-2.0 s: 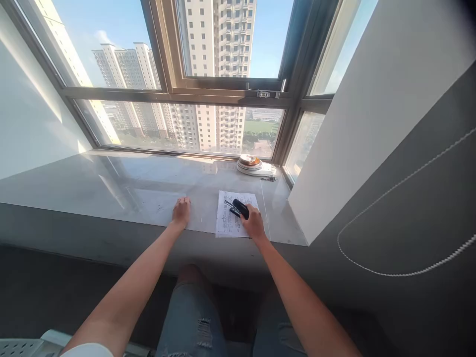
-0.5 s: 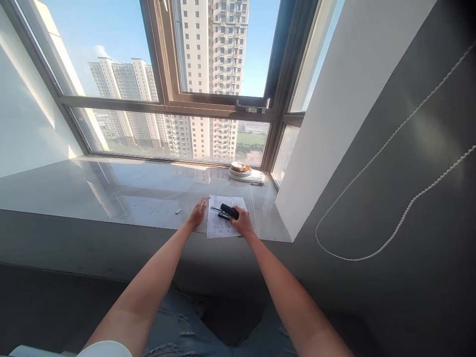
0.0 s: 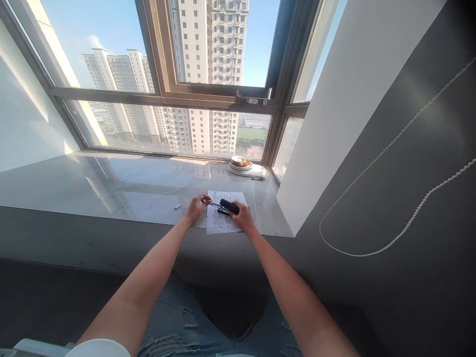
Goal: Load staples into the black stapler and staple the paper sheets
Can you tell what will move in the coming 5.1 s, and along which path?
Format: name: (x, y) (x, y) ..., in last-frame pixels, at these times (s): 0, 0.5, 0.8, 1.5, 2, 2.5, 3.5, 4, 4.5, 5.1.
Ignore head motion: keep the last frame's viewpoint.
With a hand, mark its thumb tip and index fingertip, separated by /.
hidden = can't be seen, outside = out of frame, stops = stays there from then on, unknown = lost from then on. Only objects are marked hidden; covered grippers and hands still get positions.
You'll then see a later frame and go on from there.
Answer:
black stapler: (228, 207) (228, 208) (228, 208) (228, 208) (228, 208) (228, 207) (227, 204) (251, 200) (255, 202) (250, 202)
left hand: (211, 201)/(210, 200) (215, 205)/(216, 205) (215, 205)/(217, 205) (217, 206)/(217, 205) (208, 203)/(210, 201) (216, 207)/(219, 201) (206, 205)/(210, 202) (203, 206)/(209, 203) (205, 205)/(207, 201) (200, 201)/(204, 194)
right hand: (230, 213)/(229, 205) (230, 213)/(229, 205) (230, 213)/(229, 206) (230, 213)/(229, 206) (230, 212)/(229, 205) (230, 212)/(230, 205) (229, 208)/(230, 204) (251, 203)/(252, 198) (256, 204)/(258, 198) (254, 206)/(253, 199)

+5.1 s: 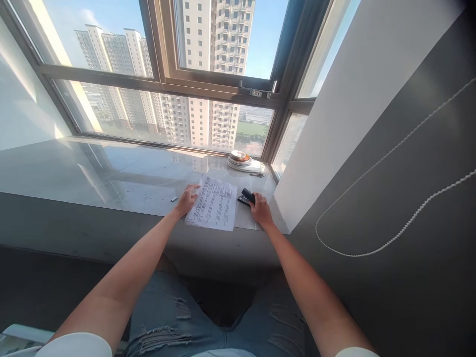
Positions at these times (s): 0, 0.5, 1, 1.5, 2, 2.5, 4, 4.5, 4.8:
black stapler: (248, 197) (241, 199) (239, 200) (245, 196) (241, 196) (226, 199) (230, 198) (217, 197) (221, 195)
handwritten paper sheets: (213, 204) (216, 210) (218, 212) (218, 207) (223, 206) stops
left hand: (196, 194)/(201, 187) (204, 198)/(207, 195) (205, 201)/(208, 197) (207, 203)/(208, 195) (211, 206)/(210, 196) (213, 202)/(217, 193) (207, 193)/(211, 191) (202, 189)/(209, 192) (206, 190)/(208, 190)
right hand: (251, 202)/(251, 195) (246, 203)/(241, 192) (247, 206)/(236, 195) (249, 204)/(247, 190) (246, 201)/(245, 191) (231, 203)/(229, 193) (227, 201)/(228, 194) (220, 199)/(212, 196) (224, 197)/(218, 191)

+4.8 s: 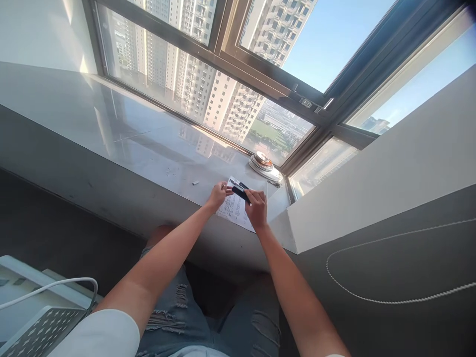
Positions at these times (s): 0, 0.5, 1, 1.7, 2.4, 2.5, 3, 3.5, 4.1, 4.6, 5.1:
black stapler: (240, 192) (246, 196) (246, 199) (246, 199) (247, 198) (247, 198) (246, 198) (246, 197) (246, 198) (245, 198) (259, 216)
handwritten paper sheets: (237, 206) (237, 206) (237, 206) (237, 206) (237, 206) (237, 206) (237, 206) (237, 206) (237, 206) (235, 205) (250, 225)
strip of staples: (196, 182) (196, 182) (196, 182) (216, 183) (235, 184) (235, 183) hidden hidden hidden hidden hidden
left hand: (229, 184)/(229, 183) (240, 190)/(239, 196) (232, 186)/(230, 189) (195, 182)/(194, 185) (233, 184)/(236, 183) (233, 183)/(235, 181) (235, 189)/(236, 191) (237, 192)/(235, 192) (232, 193)/(242, 184) (228, 189)/(232, 184) (231, 194)/(231, 189)
right hand: (248, 197)/(243, 189) (244, 197)/(244, 187) (262, 201)/(260, 204) (260, 199)/(258, 199) (248, 203)/(250, 196) (248, 203)/(250, 196) (248, 203)/(250, 195) (248, 203)/(250, 196) (247, 202)/(248, 194) (246, 202)/(247, 194) (259, 222)/(260, 214)

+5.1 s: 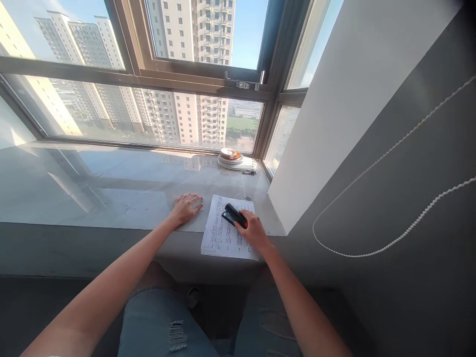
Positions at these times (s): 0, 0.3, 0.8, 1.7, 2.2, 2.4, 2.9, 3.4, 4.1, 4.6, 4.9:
black stapler: (234, 215) (245, 211) (246, 205) (184, 199) (222, 201) (222, 198) (233, 198) (251, 199) (243, 201) stops
handwritten paper sheets: (231, 228) (242, 223) (244, 215) (179, 212) (218, 210) (220, 206) (221, 206) (219, 205) (215, 203) (217, 210) (217, 209)
left hand: (202, 204)/(203, 199) (201, 204)/(202, 200) (200, 203)/(201, 200) (149, 198)/(154, 199) (160, 200)/(167, 197) (203, 207)/(205, 200) (206, 207)/(204, 198) unknown
right hand: (235, 222)/(235, 212) (245, 216)/(246, 210) (257, 191)/(250, 192) (182, 188)/(183, 184) (221, 190)/(220, 183) (225, 184)/(221, 181) (240, 202)/(236, 193) (258, 204)/(255, 194) (244, 205)/(242, 192) stops

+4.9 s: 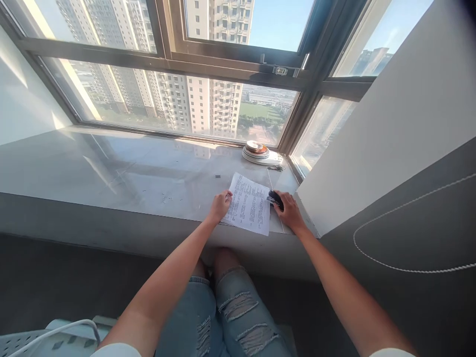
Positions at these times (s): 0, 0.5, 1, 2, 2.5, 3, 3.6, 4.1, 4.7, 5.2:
left hand: (231, 197)/(233, 197) (230, 195)/(231, 198) (235, 201)/(232, 196) (195, 193)/(191, 189) (233, 176)/(231, 172) (233, 184)/(235, 180) (232, 201)/(230, 195) (229, 196)/(234, 194) (229, 191)/(233, 188) (233, 193)/(237, 190)
right hand: (276, 203)/(274, 191) (279, 204)/(275, 191) (280, 206)/(275, 193) (279, 207)/(275, 195) (279, 206)/(275, 195) (277, 204)/(274, 192) (276, 200)/(274, 191) (281, 202)/(276, 191) (287, 202)/(281, 191) (280, 201)/(277, 192)

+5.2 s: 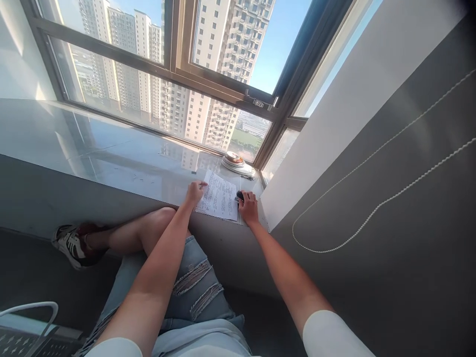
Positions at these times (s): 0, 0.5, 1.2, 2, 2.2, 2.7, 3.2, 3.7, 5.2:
black stapler: (240, 197) (237, 196) (240, 198) (219, 192) (219, 192) (219, 193) (221, 191) (210, 187) (217, 199)
left hand: (202, 186)/(207, 185) (205, 187)/(208, 186) (205, 191)/(208, 188) (205, 194)/(208, 191) (202, 194)/(206, 189) (201, 180)/(205, 179) (195, 178)/(202, 181) unknown
right hand: (241, 199)/(241, 191) (237, 200)/(237, 189) (241, 200)/(241, 190) (218, 195)/(220, 189) (219, 193)/(220, 189) (231, 191)/(226, 194) (221, 193)/(223, 188) (217, 195)/(211, 187) (244, 192)/(241, 193)

